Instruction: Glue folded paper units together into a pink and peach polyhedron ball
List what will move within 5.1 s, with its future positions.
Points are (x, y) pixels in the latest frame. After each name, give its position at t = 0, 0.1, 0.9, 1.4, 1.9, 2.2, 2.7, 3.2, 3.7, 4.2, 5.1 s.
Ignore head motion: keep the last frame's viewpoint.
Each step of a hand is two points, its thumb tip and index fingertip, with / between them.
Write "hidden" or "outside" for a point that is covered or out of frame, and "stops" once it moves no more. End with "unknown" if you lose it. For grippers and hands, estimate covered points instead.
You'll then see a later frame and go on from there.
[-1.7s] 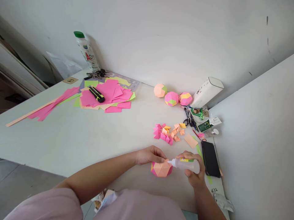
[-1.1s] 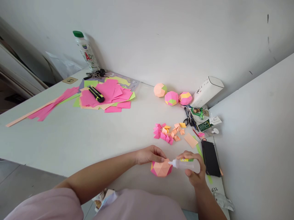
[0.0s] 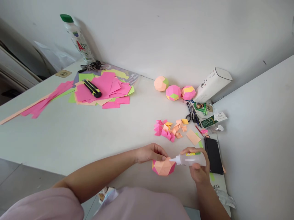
clear glue bottle with white nozzle: (191, 159) (192, 158) (192, 152) (190, 153) (189, 160) (188, 159) (189, 160) (190, 162) (190, 162) (189, 159) (185, 152)
right hand: (197, 165)/(192, 153) (201, 162)/(193, 151) (198, 152)/(192, 144) (195, 154)/(189, 146) (191, 167)/(187, 155) (190, 166)/(187, 154) (191, 165)/(187, 154) (192, 169)/(189, 156) (192, 168)/(188, 156) (193, 160)/(188, 153) (189, 147)/(183, 147)

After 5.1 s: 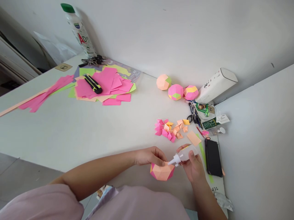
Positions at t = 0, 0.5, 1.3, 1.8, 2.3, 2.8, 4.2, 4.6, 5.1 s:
unfinished pink and peach paper ball: (162, 171) (162, 172) (162, 172) (171, 167) (172, 164) (169, 165) (160, 173) stops
clear glue bottle with white nozzle: (186, 154) (184, 154) (183, 155) (195, 148) (196, 144) stops
left hand: (166, 166)/(167, 167) (166, 167)/(166, 168) (166, 167)/(166, 168) (165, 166)/(166, 165) (165, 162)/(165, 163) (165, 163)/(164, 161) (157, 174)/(157, 168) (161, 167)/(160, 165) (161, 169)/(159, 166)
right hand: (190, 149)/(184, 149) (189, 148)/(183, 147) (187, 145)/(180, 147) (201, 150)/(195, 144) (189, 144)/(193, 137) (192, 148)/(201, 137) (167, 167)/(166, 165) (169, 164)/(167, 164) (166, 166)/(165, 164)

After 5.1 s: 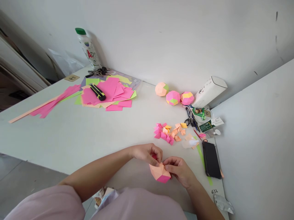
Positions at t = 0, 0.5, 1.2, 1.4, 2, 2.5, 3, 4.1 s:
unfinished pink and peach paper ball: (160, 172) (160, 172) (159, 172) (159, 172) (160, 172) (163, 165) (169, 157) (167, 153)
left hand: (159, 168)/(158, 166) (159, 167)/(158, 165) (159, 167)/(157, 165) (158, 167)/(157, 165) (160, 168)/(158, 166) (165, 151)/(168, 151) (165, 156)/(171, 147) (166, 154)/(172, 145)
right hand: (164, 166)/(164, 165) (166, 167)/(164, 160) (166, 167)/(166, 162) (166, 167)/(164, 162) (164, 166)/(164, 164) (168, 161)/(168, 162) (175, 158)/(175, 157) (171, 156)/(173, 157)

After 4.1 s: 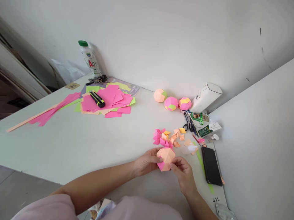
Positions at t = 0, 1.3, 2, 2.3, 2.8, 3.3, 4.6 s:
unfinished pink and peach paper ball: (165, 159) (166, 154) (164, 155) (162, 145) stops
clear glue bottle with white nozzle: (189, 149) (189, 149) (189, 149) (189, 149) (187, 150) (181, 162) (180, 166)
left hand: (165, 160)/(170, 152) (166, 165)/(167, 162) (166, 163)/(166, 163) (161, 150)/(160, 152) (161, 149)/(162, 150) (161, 147)/(162, 149) (162, 149)/(163, 151)
right hand: (170, 163)/(172, 164) (169, 164)/(170, 166) (168, 164)/(169, 166) (192, 156)/(194, 156) (181, 152)/(185, 146) (177, 164)/(179, 156) (177, 167)/(182, 161)

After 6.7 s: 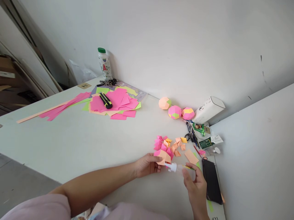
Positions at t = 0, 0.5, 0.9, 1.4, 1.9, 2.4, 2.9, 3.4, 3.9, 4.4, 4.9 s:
clear glue bottle with white nozzle: (183, 171) (183, 171) (183, 171) (183, 172) (184, 174) stops

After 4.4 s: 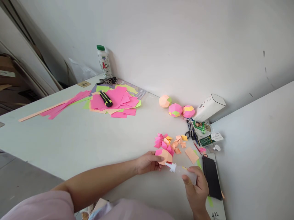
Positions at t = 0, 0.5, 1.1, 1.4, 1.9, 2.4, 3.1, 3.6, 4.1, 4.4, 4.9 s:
unfinished pink and peach paper ball: (164, 156) (164, 157) (164, 156) (164, 156) (164, 156) (164, 156) (164, 157) (159, 141) (161, 145) stops
clear glue bottle with white nozzle: (185, 174) (185, 173) (185, 172) (184, 172) (184, 172) (184, 172) (191, 165) (193, 158) (193, 161) stops
left hand: (166, 159)/(168, 160) (165, 159)/(167, 159) (165, 159)/(168, 159) (165, 159)/(168, 159) (165, 159)/(168, 159) (165, 159)/(168, 159) (164, 158)/(166, 158) (157, 141)/(157, 143) (160, 147)/(160, 149) stops
right hand: (184, 175)/(187, 172) (184, 173)/(187, 170) (185, 171)/(188, 169) (184, 170)/(187, 168) (184, 171)/(187, 169) (184, 171)/(187, 169) (198, 160)/(191, 160) (196, 160)/(191, 153) (184, 157)/(188, 154) (189, 160)/(201, 155) (168, 164)/(169, 153)

